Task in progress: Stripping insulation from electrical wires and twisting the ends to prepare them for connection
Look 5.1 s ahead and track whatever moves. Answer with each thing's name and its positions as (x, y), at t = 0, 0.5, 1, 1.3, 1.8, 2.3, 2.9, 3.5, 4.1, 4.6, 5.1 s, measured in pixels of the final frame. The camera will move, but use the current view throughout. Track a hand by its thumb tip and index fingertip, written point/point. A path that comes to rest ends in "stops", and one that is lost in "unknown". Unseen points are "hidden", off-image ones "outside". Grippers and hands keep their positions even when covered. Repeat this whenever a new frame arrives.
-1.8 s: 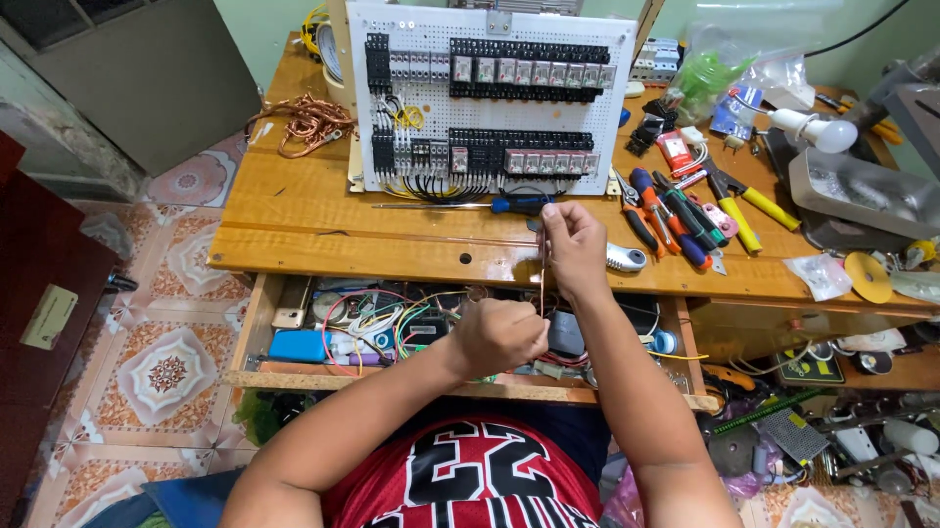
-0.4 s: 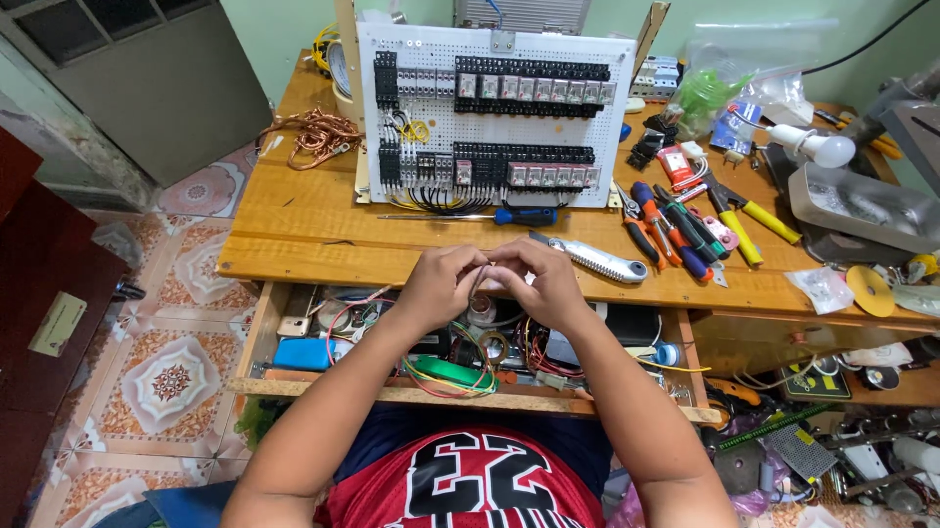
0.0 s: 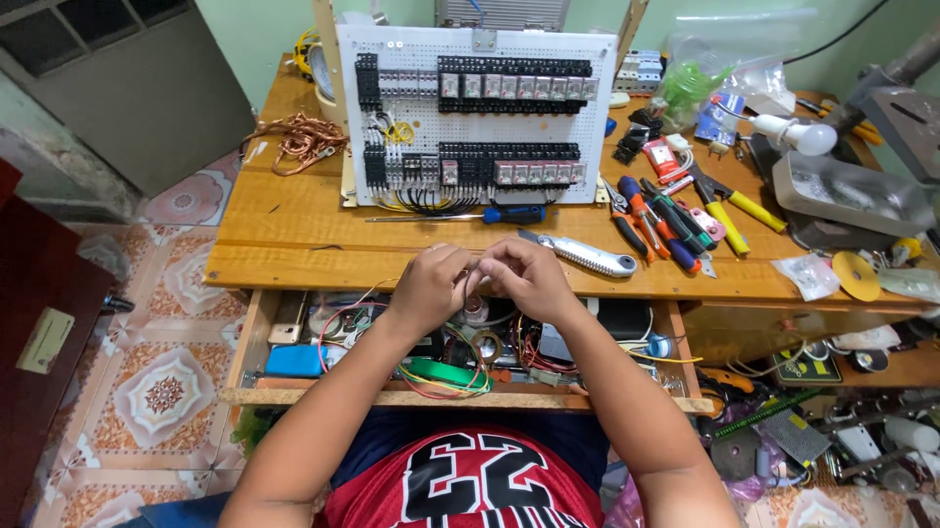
thin copper wire with dark insulation: (473, 271) (520, 266) (517, 291) (488, 283) (470, 279) (482, 275) (505, 284) (520, 318) (395, 292) (407, 292) (448, 287)
long black insulation strip: hidden hidden hidden hidden hidden hidden (546, 266) (576, 249) (464, 252) (390, 252) hidden
left hand: (478, 271)/(472, 273) (524, 284)/(507, 301) (519, 308)/(505, 324) (488, 294)/(486, 290) (462, 264)/(458, 270) (479, 286)/(484, 287) (503, 285)/(491, 305) (523, 359)/(504, 374) (394, 290)/(396, 283) (397, 289)/(401, 286) (435, 298)/(444, 285)
right hand: (483, 261)/(481, 259) (519, 227)/(513, 238) (523, 223)/(519, 234) (484, 273)/(481, 252) (475, 291)/(469, 281) (480, 271)/(480, 266) (500, 242)/(497, 251) (535, 216)/(530, 227) (475, 238)/(483, 266) (438, 310)/(410, 287) (447, 287)/(450, 281)

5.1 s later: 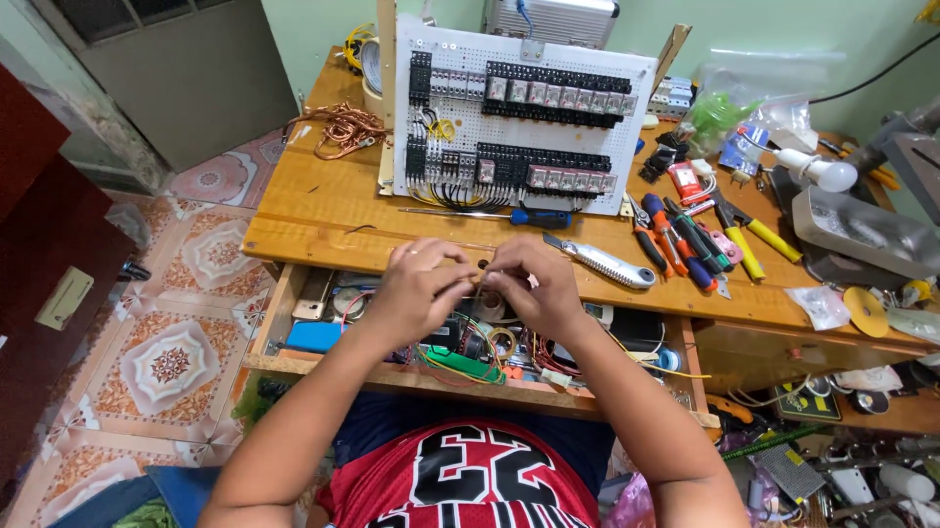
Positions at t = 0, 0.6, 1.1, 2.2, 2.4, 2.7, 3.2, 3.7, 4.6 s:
thin copper wire with dark insulation: (480, 276) (520, 283) (517, 289) (462, 290) (453, 280) (481, 248) (540, 231) (526, 246) (528, 238)
long black insulation strip: hidden hidden (560, 262) (324, 192) (343, 189) stops
left hand: (466, 285)/(475, 274) (518, 287)/(510, 299) (513, 292)/(514, 290) (478, 290)/(474, 289) (468, 280)/(466, 283) (480, 248)/(481, 249) (531, 233)/(540, 224) (519, 250)/(533, 245) (519, 244)/(528, 240)
right hand: (481, 275)/(484, 269) (529, 241)/(522, 261) (612, 191)/(611, 194) (361, 182)/(370, 181) (377, 210)/(385, 193) (478, 262)/(473, 240) (547, 225)/(548, 225) (527, 250)/(533, 236) (533, 236)/(531, 235)

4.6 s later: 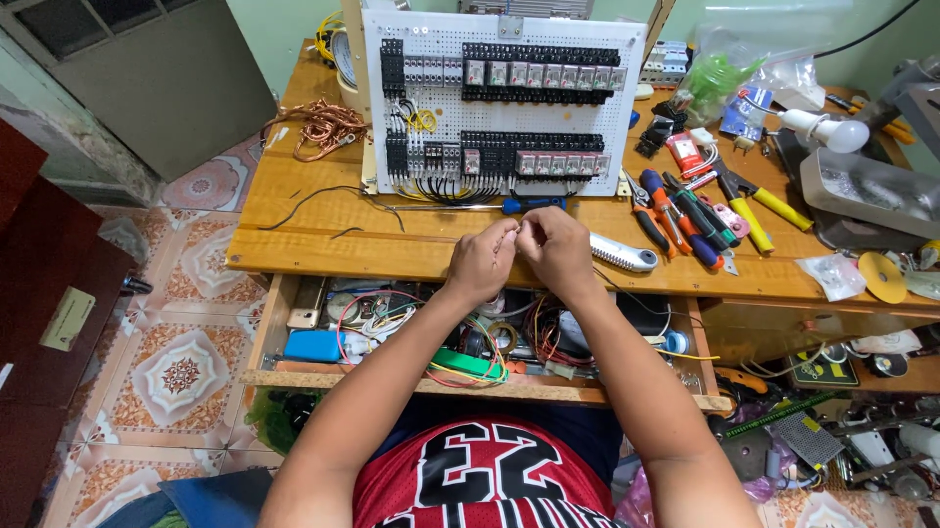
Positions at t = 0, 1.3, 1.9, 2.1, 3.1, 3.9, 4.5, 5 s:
thin copper wire with dark insulation: (520, 227) (521, 225) (522, 224) (495, 222) (512, 234) (518, 234) (516, 242) (525, 238)
left hand: (511, 234)/(520, 230) (513, 233)/(524, 218) (502, 230)/(517, 219) (498, 239)/(502, 242) (514, 245)/(511, 247) (510, 228)/(516, 229) (522, 240)/(513, 232) (521, 233)/(531, 232)
right hand: (526, 225)/(523, 224) (529, 211)/(528, 220) (536, 205)/(535, 205) (486, 211)/(486, 204) (512, 226)/(507, 237) (519, 237)/(518, 238) (517, 243)/(518, 236) (530, 233)/(530, 238)

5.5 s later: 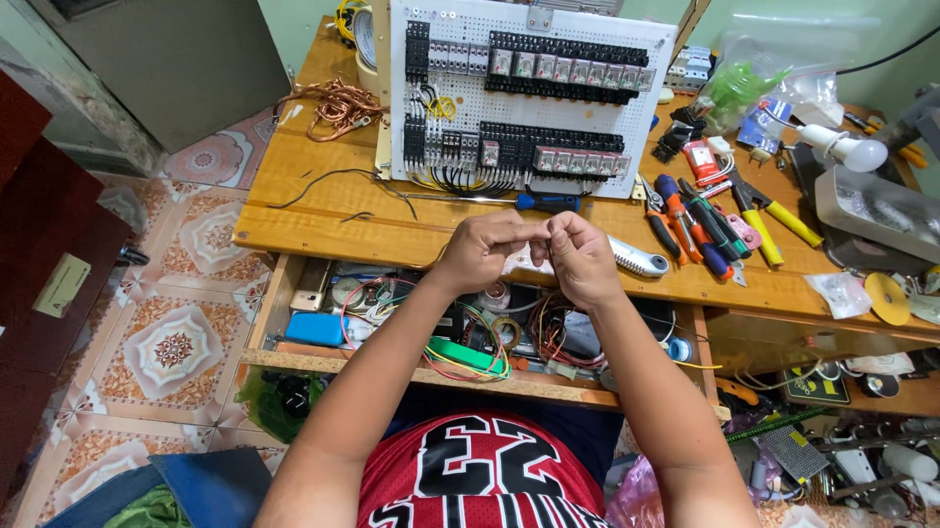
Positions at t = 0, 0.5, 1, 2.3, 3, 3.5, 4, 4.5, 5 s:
thin copper wire with dark insulation: (545, 235) (535, 236) (533, 237) (557, 226) (564, 238) (530, 238) (538, 242) (562, 229) (607, 306)
short black insulation piece: hidden hidden hidden hidden hidden hidden hidden (563, 218) (617, 202)
left hand: (531, 238)/(549, 231) (531, 242)/(539, 228) (528, 234)/(529, 231) (549, 242)/(565, 231) (542, 246)/(559, 237) (517, 233)/(530, 229) (537, 242)/(539, 254) (563, 235)/(557, 256) (605, 306)/(590, 328)
right hand: (555, 229)/(552, 239) (541, 231)/(544, 228) (537, 230)/(537, 234) (564, 213)/(558, 211) (581, 214)/(576, 213) (540, 243)/(541, 227) (543, 237)/(541, 237) (570, 219)/(560, 229) (638, 190)/(632, 199)

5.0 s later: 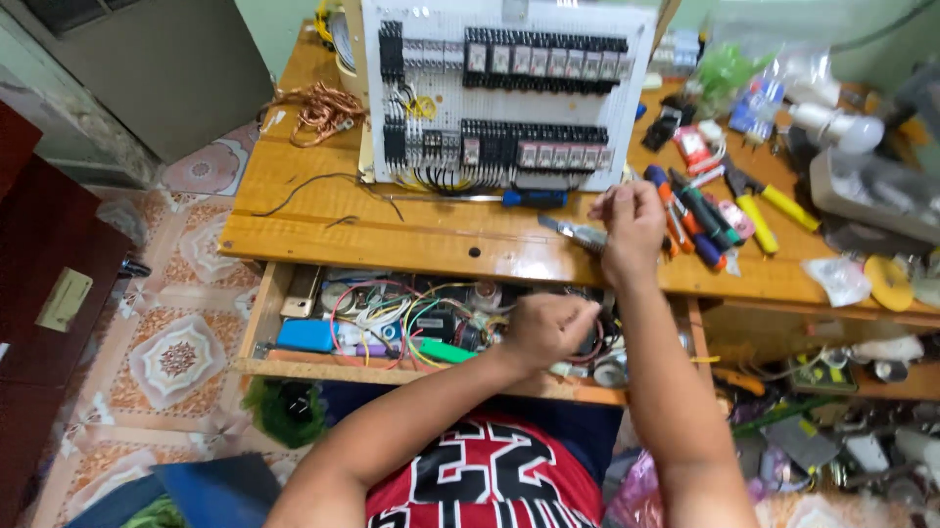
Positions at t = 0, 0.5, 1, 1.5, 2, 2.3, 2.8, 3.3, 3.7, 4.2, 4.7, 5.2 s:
thin copper wire with dark insulation: (596, 305) (443, 266) (361, 258) (451, 230) (516, 227) (507, 228) (501, 228) (494, 220) (502, 226) (511, 233) (488, 203) (508, 215)
short black insulation piece: (607, 198) (488, 212) (356, 198) stops
short black insulation piece: hidden hidden hidden hidden hidden hidden hidden (509, 245) (418, 213) (348, 216) (344, 223) (344, 223)
left hand: (594, 306)/(580, 328) (433, 266)/(435, 266) (363, 252)/(366, 258) (444, 225)/(440, 224) (510, 220)/(519, 214) (507, 220)/(509, 214) (501, 218)/(504, 220) (499, 217)/(499, 213) (509, 236)/(509, 228) (496, 214)/(498, 213) (480, 197)/(482, 199) (498, 214)/(509, 214)
right hand: (626, 185)/(620, 194) (475, 218)/(480, 207) (345, 208)/(347, 210) (460, 229)/(458, 230) (519, 224)/(519, 211) (512, 228)/(508, 223) (508, 222)/(511, 232) (521, 220)/(525, 224) (409, 219)/(418, 208) (345, 209)/(339, 188) (493, 222)/(493, 209) (528, 202)/(523, 210)

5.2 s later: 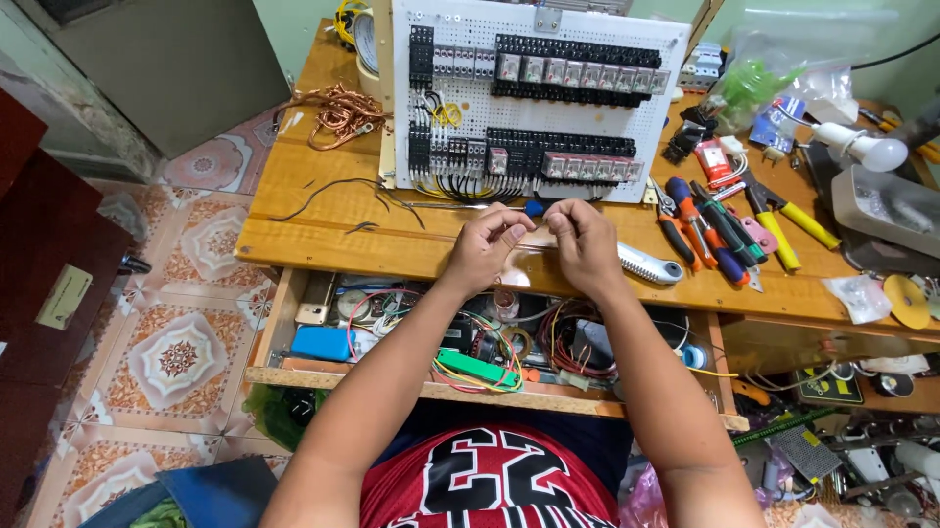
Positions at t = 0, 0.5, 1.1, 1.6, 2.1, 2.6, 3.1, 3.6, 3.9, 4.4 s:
thin copper wire with dark insulation: (535, 224) (524, 224) (537, 236) (541, 242) (540, 234) (528, 226) (542, 228) (546, 225) (542, 225) (542, 239)
left hand: (525, 224)/(536, 224) (518, 219)/(527, 218) (527, 244)/(535, 239) (527, 252)/(546, 244) (523, 242)/(541, 234) (517, 227)/(536, 223) (526, 239)/(552, 219) (528, 244)/(550, 221) (521, 245)/(541, 224) (533, 241)/(537, 229)
right hand: (555, 212)/(549, 220) (533, 220)/(533, 221) (538, 237)/(550, 246) (542, 244)/(554, 256) (546, 236)/(550, 223) (531, 228)/(531, 217) (551, 218)/(545, 224) (555, 212)/(550, 216) (549, 228)/(550, 207) (547, 238)/(547, 232)

